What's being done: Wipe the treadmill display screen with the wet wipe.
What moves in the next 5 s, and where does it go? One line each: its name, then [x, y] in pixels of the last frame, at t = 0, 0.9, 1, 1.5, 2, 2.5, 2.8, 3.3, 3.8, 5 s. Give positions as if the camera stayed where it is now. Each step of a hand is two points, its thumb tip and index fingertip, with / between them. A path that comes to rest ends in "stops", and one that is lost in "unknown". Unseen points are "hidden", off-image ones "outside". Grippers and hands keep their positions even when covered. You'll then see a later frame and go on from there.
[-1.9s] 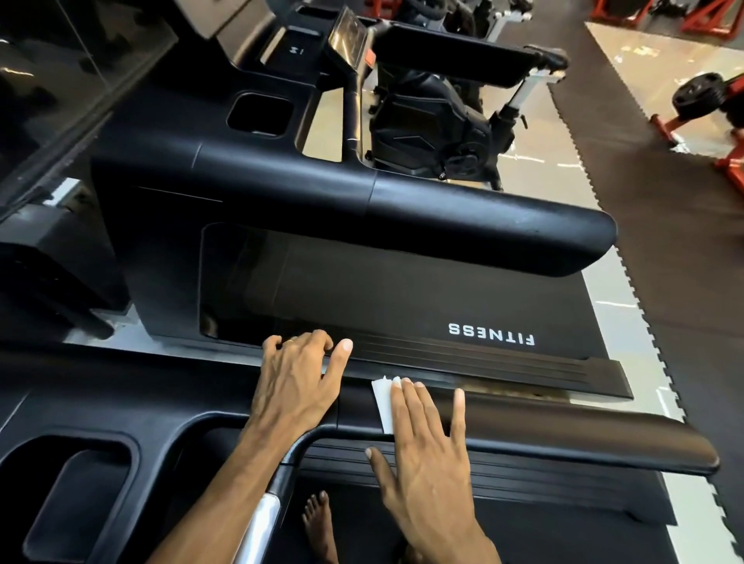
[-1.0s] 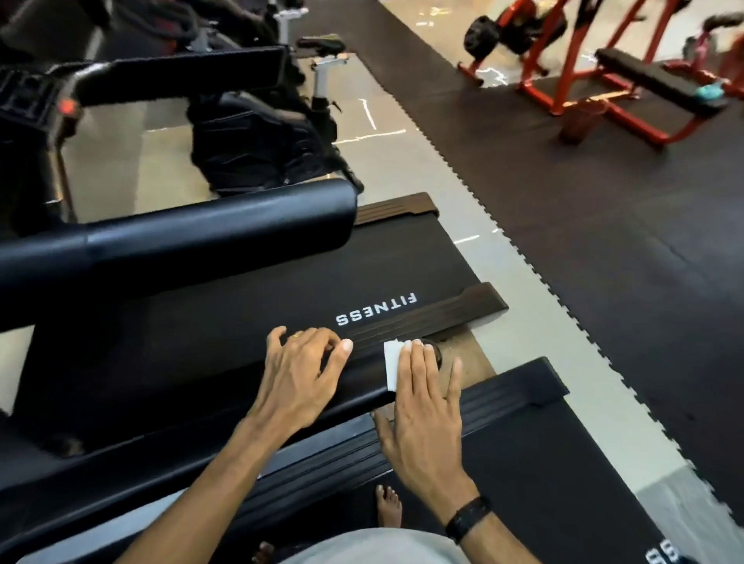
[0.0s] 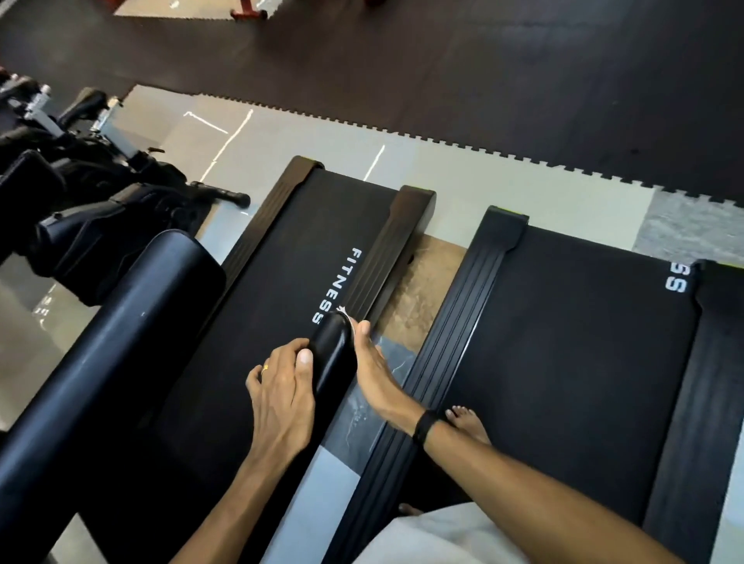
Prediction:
white wet wipe: [344, 314] [335, 399] [334, 407] [325, 397] [313, 322] [309, 382] [318, 374] [309, 399] [323, 450] [275, 505]
left hand: [298, 352]/[313, 342] [299, 353]/[313, 344] [295, 353]/[311, 343] [279, 348]/[308, 343] [249, 353]/[285, 355] [242, 457]/[266, 441] [325, 449]/[305, 441] [381, 430]/[341, 458] [406, 410]/[377, 444] [362, 458]/[340, 495]
right hand: [357, 325]/[351, 319] [348, 350]/[357, 345] [335, 366]/[341, 362] [326, 347]/[314, 346] [309, 335]/[312, 322] [347, 399]/[291, 398] [378, 367]/[327, 389] [364, 361]/[325, 399] [384, 383]/[346, 426] [337, 452]/[299, 497]

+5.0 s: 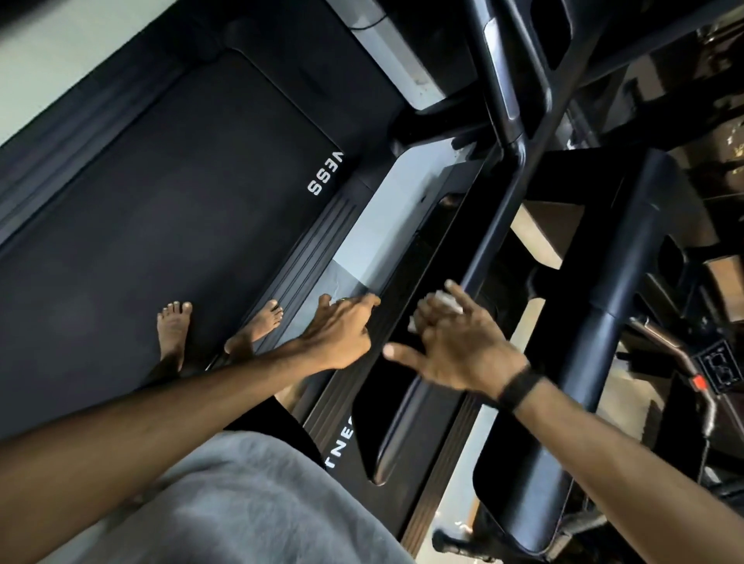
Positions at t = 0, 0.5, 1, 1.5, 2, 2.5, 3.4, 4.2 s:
white wet wipe: [437, 307] [428, 277] [428, 271] [442, 258] [424, 272] [447, 260] [445, 240] hidden
left hand: [357, 327]/[377, 296] [375, 319]/[388, 288] [384, 299]/[396, 271] [375, 298]/[386, 276] [375, 283]/[393, 261] [393, 276]/[406, 261] [480, 292]/[423, 251] [490, 254]/[419, 205]
right hand: [387, 346]/[413, 303] [394, 319]/[421, 284] [402, 317]/[418, 274] [389, 314]/[414, 272] [399, 313]/[416, 275] [406, 308]/[421, 272] [427, 264]/[436, 250] [444, 227]/[450, 217]

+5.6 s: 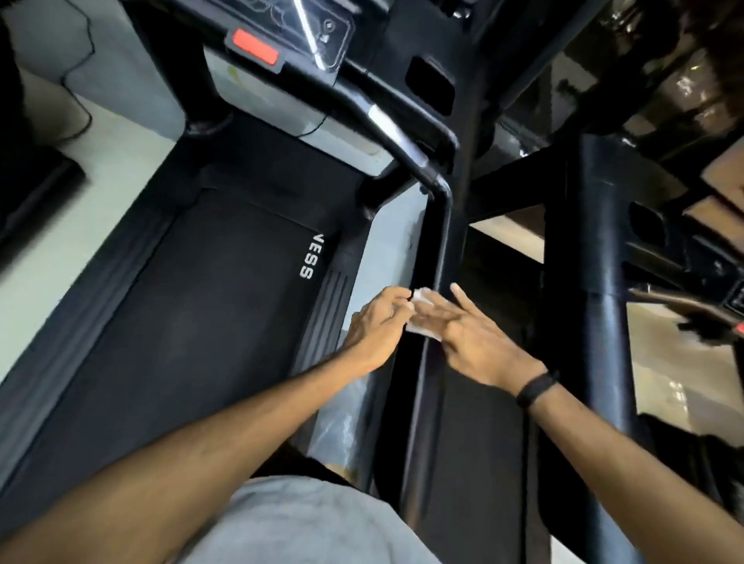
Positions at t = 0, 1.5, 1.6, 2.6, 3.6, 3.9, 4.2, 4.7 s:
white wet wipe: [423, 313] [318, 85] [321, 74] outside [329, 65] [336, 66] [353, 42] outside
left hand: [413, 301]/[414, 298] [324, 88]/[330, 110] [327, 66]/[333, 86] outside outside outside outside outside
right hand: [453, 337]/[409, 308] [334, 111]/[308, 71] [334, 95]/[306, 59] [173, 12]/outside [328, 134]/[333, 54] [342, 101]/[343, 68] [361, 53]/[350, 36] outside

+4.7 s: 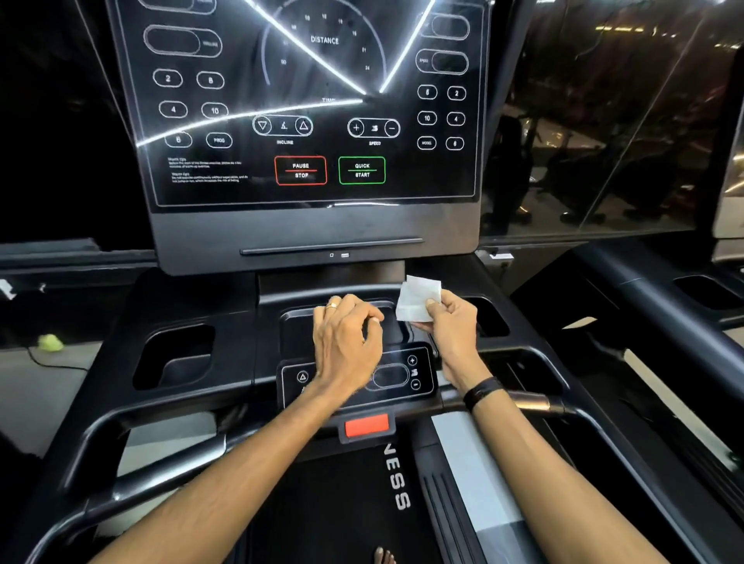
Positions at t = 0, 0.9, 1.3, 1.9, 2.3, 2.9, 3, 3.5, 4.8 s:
white wet wipe: [418, 299] [471, 235] [440, 247] [330, 256] [257, 266] [184, 251] [179, 247] [165, 255] [249, 238]
left hand: [370, 316]/[379, 321] [396, 262]/[401, 266] [347, 260]/[357, 268] [233, 273]/[246, 273] [167, 286]/[179, 279] [131, 279]/[151, 277] [124, 276]/[146, 276] [129, 270]/[146, 276] [210, 261]/[221, 266]
right hand: [429, 304]/[417, 293] [427, 245]/[472, 238] [377, 269]/[438, 250] [255, 272]/[324, 259] [191, 290]/[253, 261] [190, 322]/[174, 248] [189, 326]/[166, 253] [180, 305]/[168, 252] [236, 267]/[251, 256]

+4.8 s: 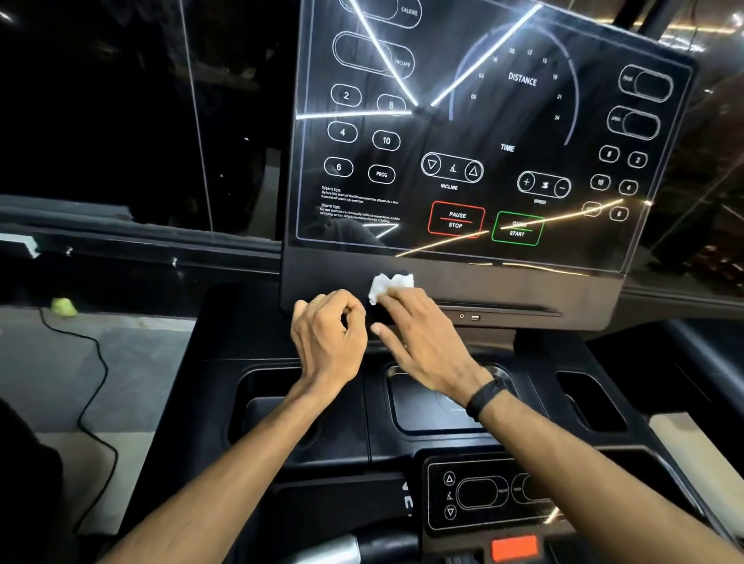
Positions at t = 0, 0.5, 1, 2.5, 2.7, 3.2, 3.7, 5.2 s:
white wet wipe: [391, 287] [470, 293] [536, 297] [400, 261] [368, 255] [504, 272] [533, 276] [570, 283]
left hand: [349, 310]/[359, 317] [358, 323]/[370, 330] [391, 321]/[402, 304] [383, 322]/[384, 293] [361, 326]/[353, 271] [424, 319]/[414, 257] [482, 258]/[464, 213] [516, 274]/[492, 225]
right hand: [376, 321]/[384, 306] [468, 301]/[466, 312] [534, 293]/[530, 310] [398, 269]/[398, 272] [374, 267]/[373, 269] [504, 276]/[506, 278] [518, 278]/[516, 281] [569, 286]/[573, 290]

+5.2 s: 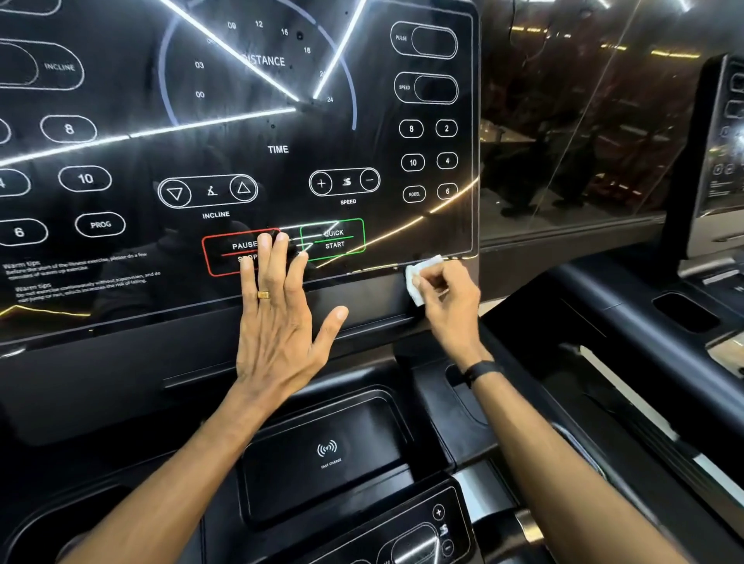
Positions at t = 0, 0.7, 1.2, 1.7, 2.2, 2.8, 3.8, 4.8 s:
white wet wipe: [422, 278] [461, 255] [299, 283] [89, 317] [15, 315] outside outside [3, 302]
left hand: [339, 296]/[293, 245] [336, 292]/[284, 245] [215, 311]/[162, 275] outside outside outside outside outside
right hand: [422, 281]/[426, 285] [455, 260]/[459, 260] [312, 284]/[311, 292] [104, 316]/[106, 329] [48, 373]/outside outside [20, 223]/outside [33, 383]/outside

